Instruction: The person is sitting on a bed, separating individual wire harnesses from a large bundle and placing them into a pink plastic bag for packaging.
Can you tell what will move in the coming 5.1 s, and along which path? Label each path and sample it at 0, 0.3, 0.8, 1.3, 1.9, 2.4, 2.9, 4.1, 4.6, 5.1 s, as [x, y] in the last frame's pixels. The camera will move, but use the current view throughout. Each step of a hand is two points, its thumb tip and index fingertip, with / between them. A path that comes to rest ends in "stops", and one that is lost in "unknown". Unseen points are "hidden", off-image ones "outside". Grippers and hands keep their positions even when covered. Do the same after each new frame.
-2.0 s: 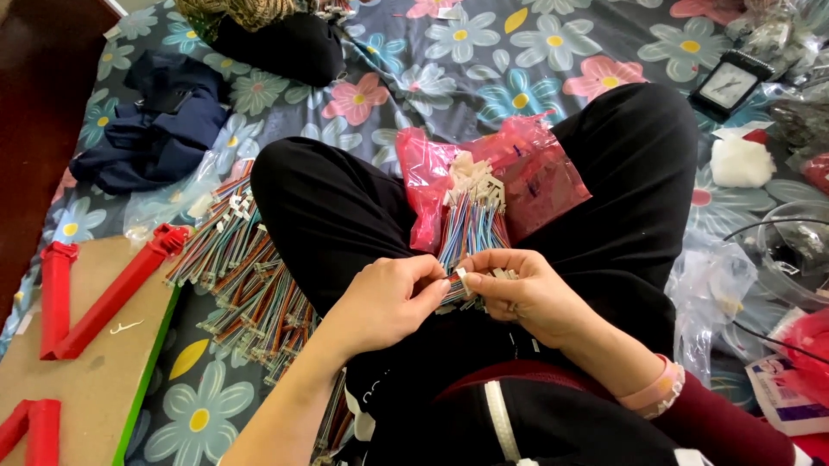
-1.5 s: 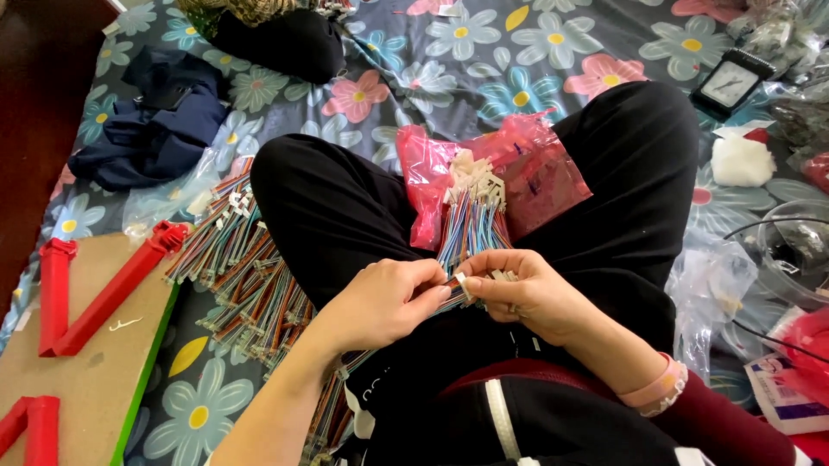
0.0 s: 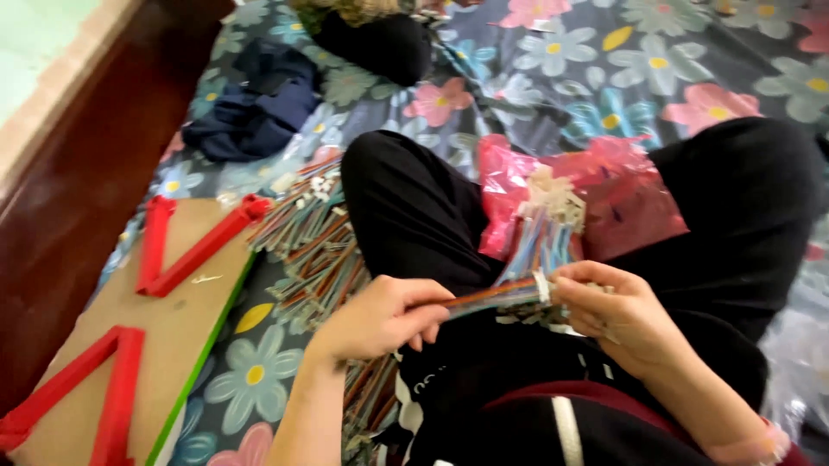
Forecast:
multicolored wire harness: [477, 300] [299, 212] hidden hidden hidden hidden hidden hidden hidden hidden
handful of white plastic connectors: hidden [607, 314] [633, 300] [688, 291] [657, 277] [656, 283] [650, 281] stops
left hand: [442, 309]/[450, 313] [292, 245]/[303, 236] [444, 280]/[392, 228] [458, 280]/[416, 227] [508, 273]/[501, 245] [504, 283]/[511, 268] [525, 293]/[513, 275] stops
right hand: [558, 284]/[551, 279] [580, 264]/[566, 272] [642, 241]/[603, 253] [684, 242]/[673, 236] [663, 237]/[645, 232] [649, 246]/[636, 240] [651, 241]/[633, 238] stops

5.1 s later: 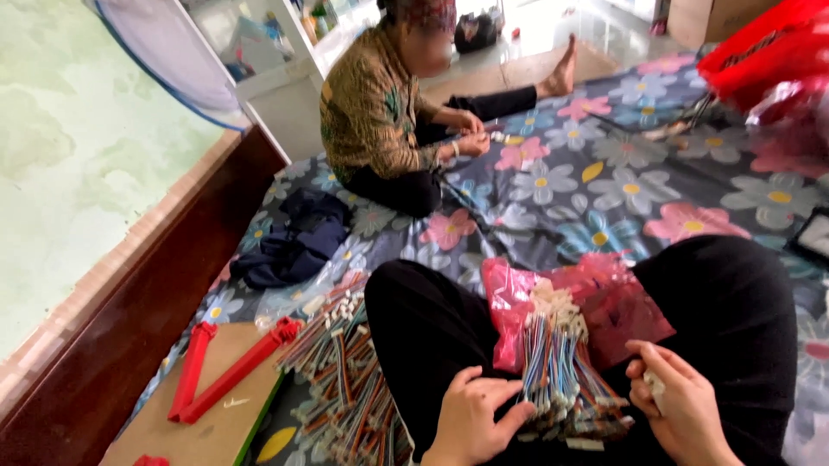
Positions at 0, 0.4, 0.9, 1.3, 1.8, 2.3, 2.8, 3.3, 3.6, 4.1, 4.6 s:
multicolored wire harness: hidden hidden hidden hidden hidden hidden hidden hidden hidden [493, 340] [551, 358]
handful of white plastic connectors: [654, 390] [654, 391] [654, 392] [655, 393] [655, 392] [656, 393] [656, 395] [657, 398] [656, 394] [629, 411] [596, 431]
left hand: [531, 410]/[523, 389] [532, 409]/[522, 388] [531, 409]/[522, 389] [531, 410]/[523, 389] [532, 409]/[523, 389] [533, 410]/[524, 389] [533, 411]/[524, 390] [533, 414]/[527, 393] [506, 413]/[520, 386] [468, 353]/[460, 328] [550, 411]/[546, 370]
right hand: [647, 352]/[628, 350] [647, 352]/[627, 349] [646, 353]/[627, 350] [646, 352]/[628, 350] [647, 352]/[628, 350] [647, 352]/[629, 350] [647, 354]/[629, 350] [647, 353]/[629, 350] [648, 353]/[629, 351] [582, 378]/[557, 369] [558, 392]/[566, 422]

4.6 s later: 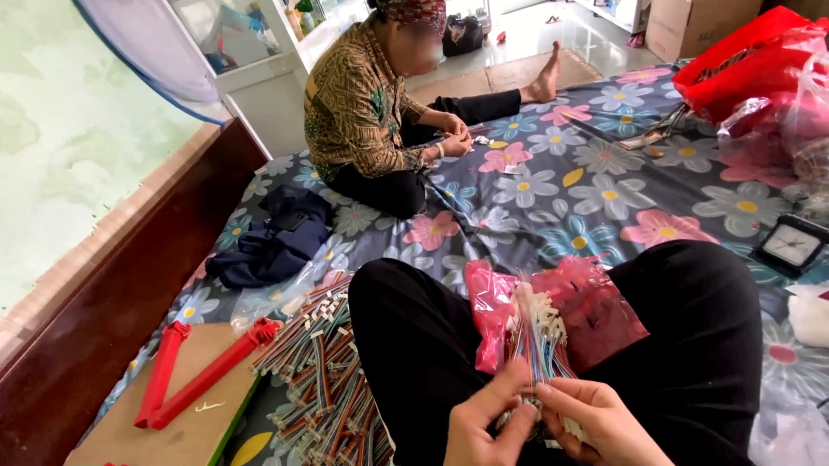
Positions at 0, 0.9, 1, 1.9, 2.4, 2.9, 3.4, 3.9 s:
multicolored wire harness: [531, 356] [495, 349] [493, 358] [495, 430] [494, 438] [491, 439] [476, 422] [469, 438]
handful of white plastic connectors: [574, 427] hidden hidden hidden [569, 396] [562, 391] [556, 387] [558, 418]
left hand: [530, 408]/[527, 368] [518, 362]/[522, 356] [498, 338]/[504, 334] [532, 385]/[533, 398] [533, 391]/[536, 402] [533, 390]/[532, 399] [512, 377]/[518, 385] [509, 404]/[514, 407]
right hand: [537, 390]/[545, 420] [527, 420]/[542, 445] [523, 423]/[543, 453] [526, 365]/[514, 361] [527, 360]/[514, 369] [517, 361]/[513, 362] [549, 356]/[519, 347] [524, 395]/[508, 367]

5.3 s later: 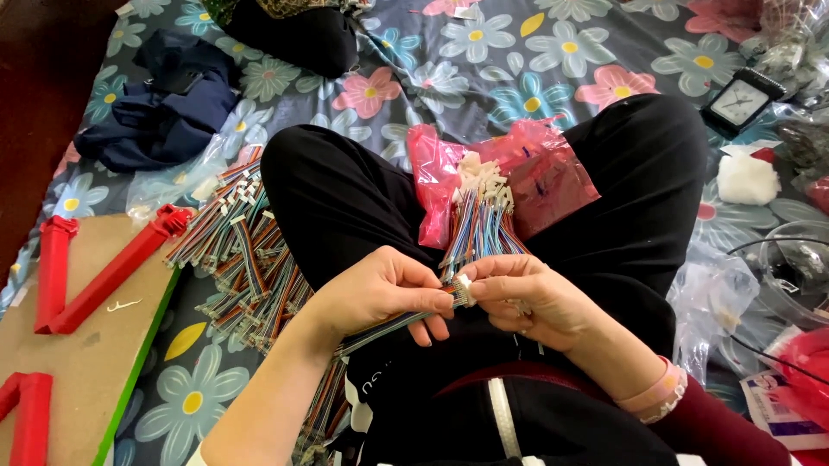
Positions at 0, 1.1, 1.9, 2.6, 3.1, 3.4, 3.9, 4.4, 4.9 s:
multicolored wire harness: [395, 321] [397, 319] [400, 314] [433, 279] [433, 284] [320, 182] hidden hidden hidden
multicolored wire harness: hidden hidden hidden hidden hidden hidden hidden [460, 238] [496, 230]
handful of white plastic connectors: [518, 304] [504, 280] [506, 280] [508, 275] [499, 277] [517, 269] [547, 255] [538, 259] [496, 283]
left hand: [454, 304]/[455, 313] [455, 306]/[454, 310] [456, 298]/[461, 308] [451, 287]/[457, 302] [450, 291]/[450, 306] [335, 218]/[340, 221] [457, 247]/[450, 249] [452, 248]/[453, 243] [468, 263]/[481, 223]
right hand: [473, 292]/[463, 283] [468, 293]/[465, 286] [467, 289]/[466, 281] [470, 278]/[468, 271] [465, 279]/[462, 273] [504, 232]/[492, 233] [531, 212]/[514, 220] [518, 222]/[503, 229] [477, 249]/[461, 274]

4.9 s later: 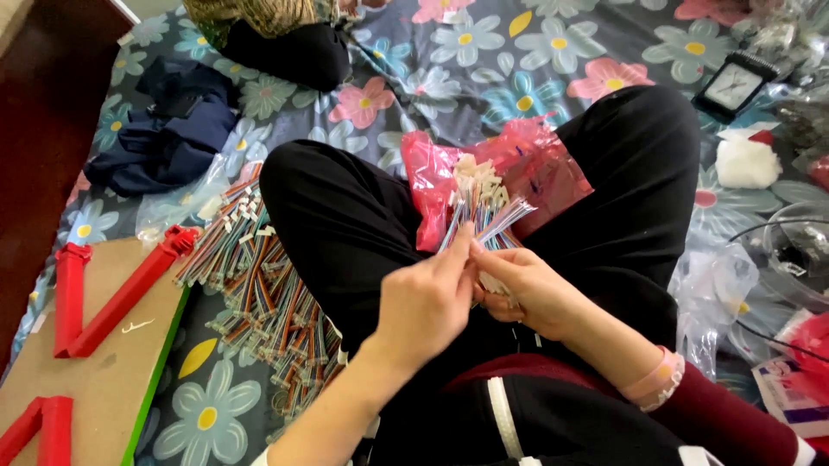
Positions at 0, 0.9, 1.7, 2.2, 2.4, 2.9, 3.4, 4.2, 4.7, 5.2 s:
multicolored wire harness: [490, 230] [427, 234] [429, 322] [436, 328] [434, 328] [425, 315] [431, 305] [420, 329] [418, 328] [410, 324]
handful of white plastic connectors: [494, 283] hidden hidden hidden hidden hidden hidden [510, 307] [508, 295] [503, 289]
left hand: [463, 266]/[473, 225] [427, 200]/[439, 202] [476, 276]/[475, 282] [477, 288]/[483, 285] [480, 282]/[484, 286] [466, 266]/[472, 268] [463, 264]/[470, 263] [463, 295]/[469, 301] [454, 288]/[462, 293] [448, 284]/[454, 290]
right hand: [472, 251]/[459, 277] [471, 296]/[464, 303] [469, 235]/[454, 261] [464, 249]/[449, 260] [456, 256]/[451, 253] [477, 231]/[472, 257] [479, 240]/[471, 255] [472, 251]/[456, 246] [465, 258]/[452, 263] [475, 261]/[449, 252]

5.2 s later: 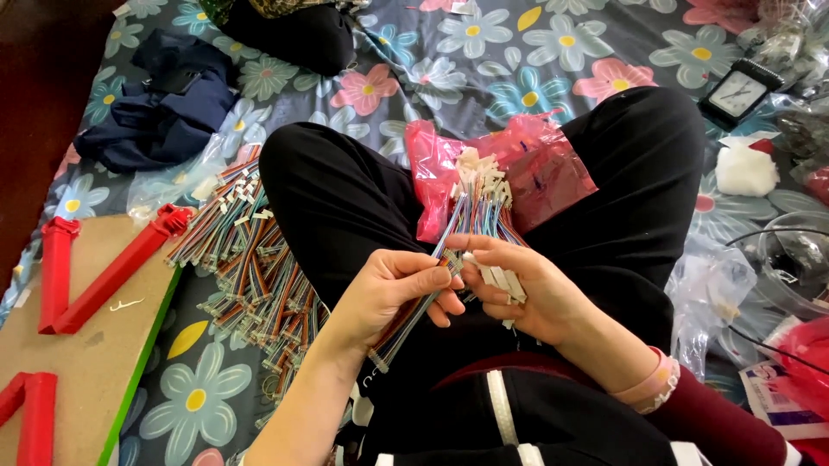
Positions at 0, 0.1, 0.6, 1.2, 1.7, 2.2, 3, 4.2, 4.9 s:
multicolored wire harness: [411, 315] [409, 317] [398, 315] [396, 315] [393, 314] [391, 307] [432, 291] [433, 282] [392, 313]
handful of white plastic connectors: [504, 283] [510, 290] [520, 301] [517, 305] [506, 287] [496, 272] [496, 276] [503, 272] [501, 280]
left hand: [450, 276]/[456, 282] [451, 277]/[458, 284] [452, 293]/[454, 303] [450, 297]/[450, 308] [450, 297]/[449, 306] [446, 296]/[444, 305] [439, 288]/[445, 304] [438, 275]/[451, 267] [431, 285]/[439, 293]
right hand: [478, 255]/[452, 244] [475, 259]/[455, 244] [473, 277]/[453, 265] [471, 285]/[452, 268] [465, 286]/[448, 267] [461, 287]/[455, 273] [458, 286]/[454, 278] [467, 279]/[461, 271] [464, 289]/[458, 282]

